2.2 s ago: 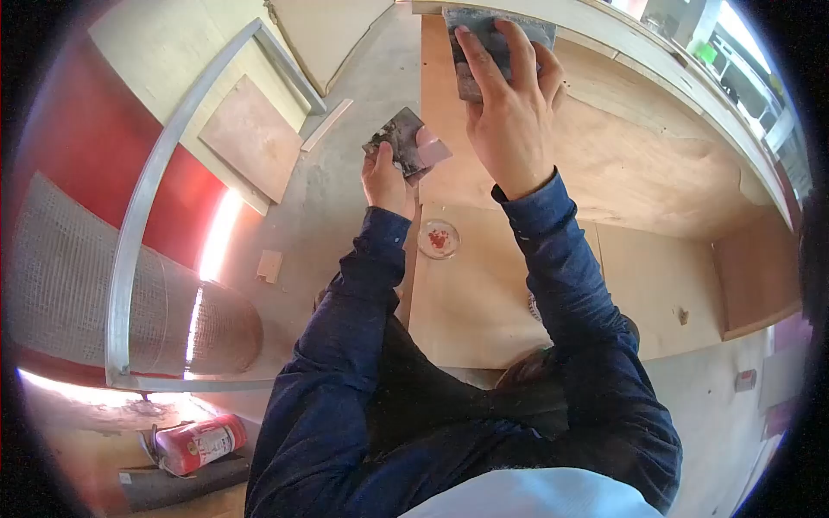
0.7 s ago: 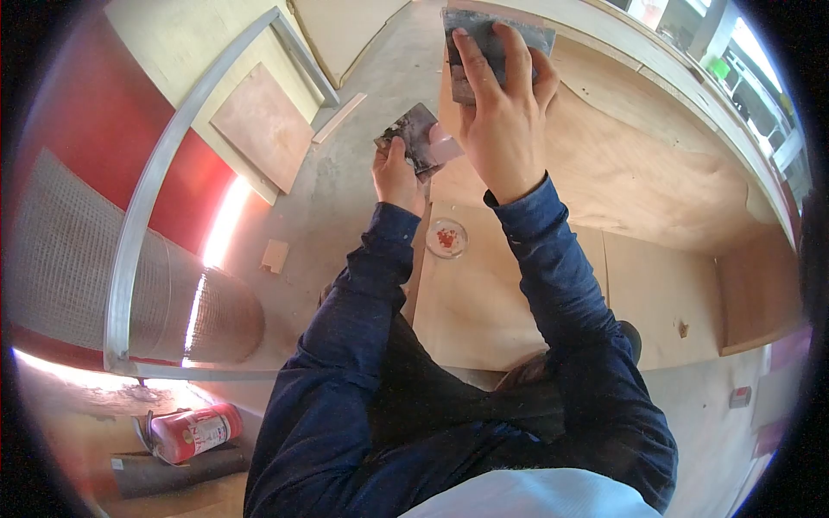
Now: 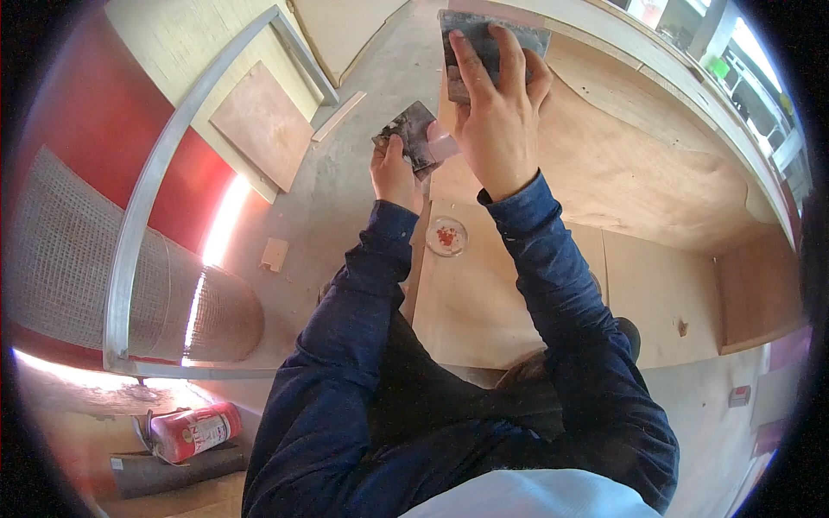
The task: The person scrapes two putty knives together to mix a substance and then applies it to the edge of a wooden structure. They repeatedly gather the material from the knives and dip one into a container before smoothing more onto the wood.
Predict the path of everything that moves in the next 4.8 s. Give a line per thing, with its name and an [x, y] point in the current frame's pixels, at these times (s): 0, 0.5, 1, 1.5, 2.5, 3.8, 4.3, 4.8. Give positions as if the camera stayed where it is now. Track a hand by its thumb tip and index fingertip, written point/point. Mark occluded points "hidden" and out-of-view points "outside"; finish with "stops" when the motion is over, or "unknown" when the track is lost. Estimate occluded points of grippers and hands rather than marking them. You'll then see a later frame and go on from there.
metal putty knife with pink filler: [416, 139] [417, 138] [418, 137] [454, 164] [423, 129] [436, 141] stops
gray metal putty knife: [492, 56] [492, 43] [497, 43] [483, 168] [549, 154] hidden hidden [585, 90]
left hand: [394, 134]/[398, 127] [396, 133]/[399, 126] [396, 133]/[400, 124] [441, 152]/[458, 144] [398, 131]/[391, 117] [411, 137]/[411, 124] stops
right hand: [465, 95]/[449, 44] [465, 81]/[461, 25] [472, 77]/[464, 21] [504, 189]/[478, 153] [549, 185]/[530, 143] unknown

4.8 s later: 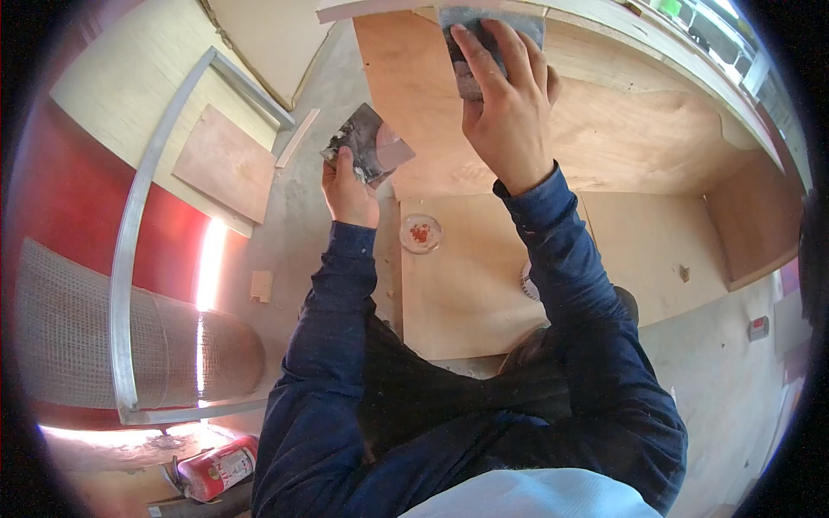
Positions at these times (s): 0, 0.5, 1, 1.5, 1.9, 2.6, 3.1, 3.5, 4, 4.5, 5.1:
gray metal putty knife: [491, 51] [491, 40] [478, 44] [473, 42] [471, 40] [461, 38] [457, 53] [448, 36] [438, 44] [433, 48] [415, 37]
right hand: [482, 88]/[457, 32] [482, 66]/[463, 15] [471, 81]/[440, 23] [463, 66]/[445, 19] [462, 73]/[436, 22] [453, 71]/[430, 19] [450, 91]/[420, 39] [441, 70]/[419, 18] [434, 82]/[398, 28] [426, 84]/[392, 34] [389, 74]/[381, 19]

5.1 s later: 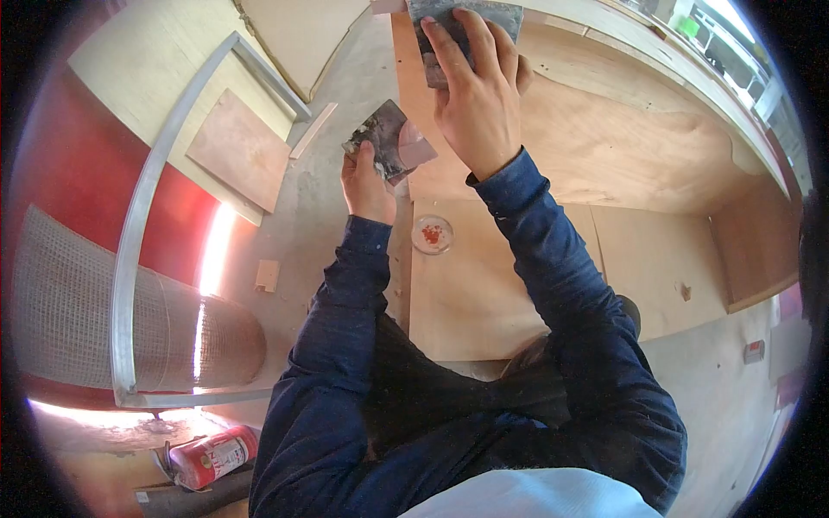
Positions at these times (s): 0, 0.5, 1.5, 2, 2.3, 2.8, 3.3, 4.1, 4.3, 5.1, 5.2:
metal putty knife with pink filler: [391, 141] [415, 159] [397, 132] [409, 145] stops
gray metal putty knife: [464, 41] [440, 152] [527, 158] [595, 73] [589, 69] [589, 74] [584, 72] [572, 88] [572, 76] [558, 69] [560, 65]
left hand: [366, 144]/[368, 135] [393, 154]/[406, 139] [368, 136]/[367, 122] [386, 143]/[385, 133] stops
right hand: [434, 74]/[434, 20] [465, 180]/[430, 141] [528, 190]/[508, 154] [580, 92]/[580, 46] [578, 89]/[574, 44] [570, 98]/[574, 52] [563, 95]/[568, 50] [556, 111]/[557, 63] [552, 98]/[556, 53] [539, 94]/[540, 48] [540, 89]/[541, 41]

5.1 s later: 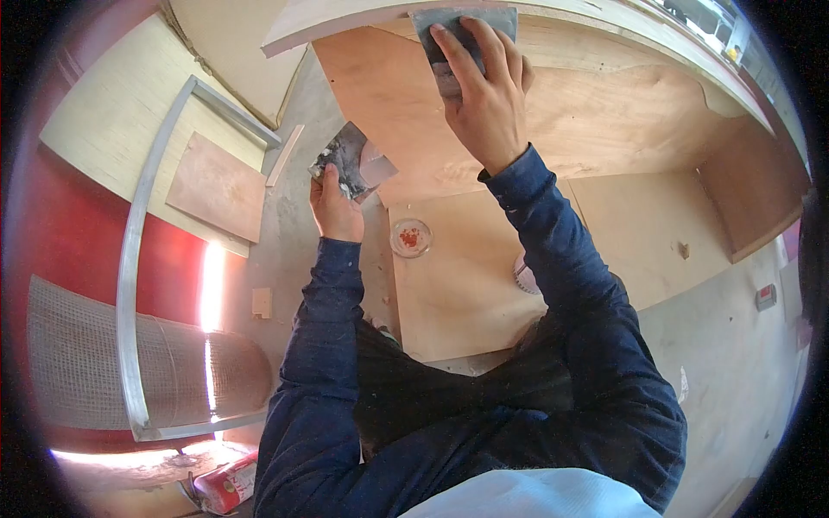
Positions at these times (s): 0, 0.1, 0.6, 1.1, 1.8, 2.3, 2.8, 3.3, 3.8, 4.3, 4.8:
metal putty knife with pink filler: [354, 163] [353, 162] [370, 168] [376, 156] [334, 159] [348, 159] [353, 160] stops
gray metal putty knife: [465, 51] [466, 45] [438, 110] [467, 179] [520, 91] [543, 45] [537, 61] [544, 45] [535, 59] [523, 42] [504, 44]
left hand: [330, 163]/[330, 154] [329, 163]/[330, 154] [345, 168]/[352, 155] [349, 162]/[353, 148] [312, 169]/[307, 155] [322, 166]/[314, 151] [329, 166]/[322, 150] [334, 170]/[326, 155] [333, 168]/[329, 156] stops
right hand: [455, 81]/[436, 35] [455, 75]/[434, 28] [447, 133]/[427, 95] [492, 199]/[465, 173] [521, 122]/[500, 76] [541, 57]/[523, 21] [530, 86]/[512, 40] [535, 54]/[523, 20] [528, 86]/[512, 37] [517, 61]/[502, 22] [489, 66]/[475, 28]

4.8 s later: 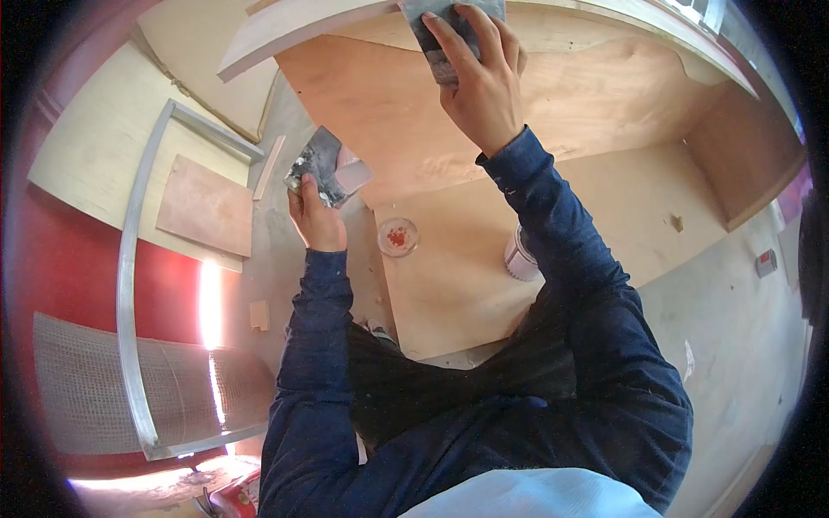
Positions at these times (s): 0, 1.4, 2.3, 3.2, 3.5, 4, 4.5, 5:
metal putty knife with pink filler: [328, 168] [327, 169] hidden [492, 144] [524, 135] [529, 162] [515, 123] [485, 113]
gray metal putty knife: [455, 35] [535, 19] hidden [589, 171] [567, 248] [572, 300] [607, 167] [527, 141]
right hand: [444, 59]/[423, 23] [569, 42]/[518, 9] unknown

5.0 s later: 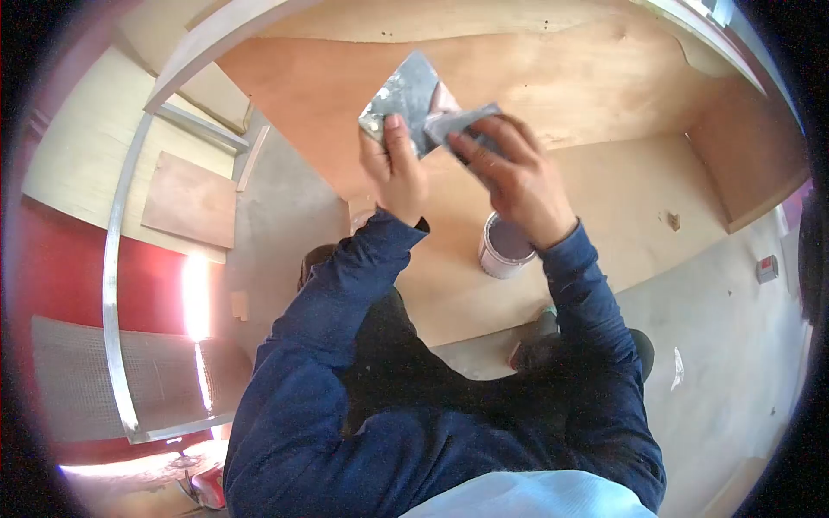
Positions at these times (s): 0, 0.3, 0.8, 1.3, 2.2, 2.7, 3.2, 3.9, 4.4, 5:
metal putty knife with pink filler: [409, 104] [331, 102] [350, 120] [363, 119] [373, 118] [373, 120] [383, 119] [378, 121] [384, 120] [368, 126]
gray metal putty knife: [464, 131] [499, 60] [534, 12] [530, 7] [532, 12] [524, 4] [515, 13] [505, 3] [489, 13] [477, 7]
left hand: [388, 118]/[390, 107] [300, 117]/[297, 103] [325, 128]/[324, 111] [338, 125]/[336, 109] [352, 127]/[352, 113] [355, 128]/[352, 112] [362, 124]/[363, 109] [352, 126]/[356, 115] [361, 120]/[366, 108] [348, 130]/[350, 116]
right hand: [497, 166]/[465, 138] [515, 93]/[481, 54] [536, 45]/outside [532, 37]/outside [533, 37]/outside [515, 16]/outside [510, 43]/outside [492, 12]/outside [479, 43]/outside [463, 24]/outside

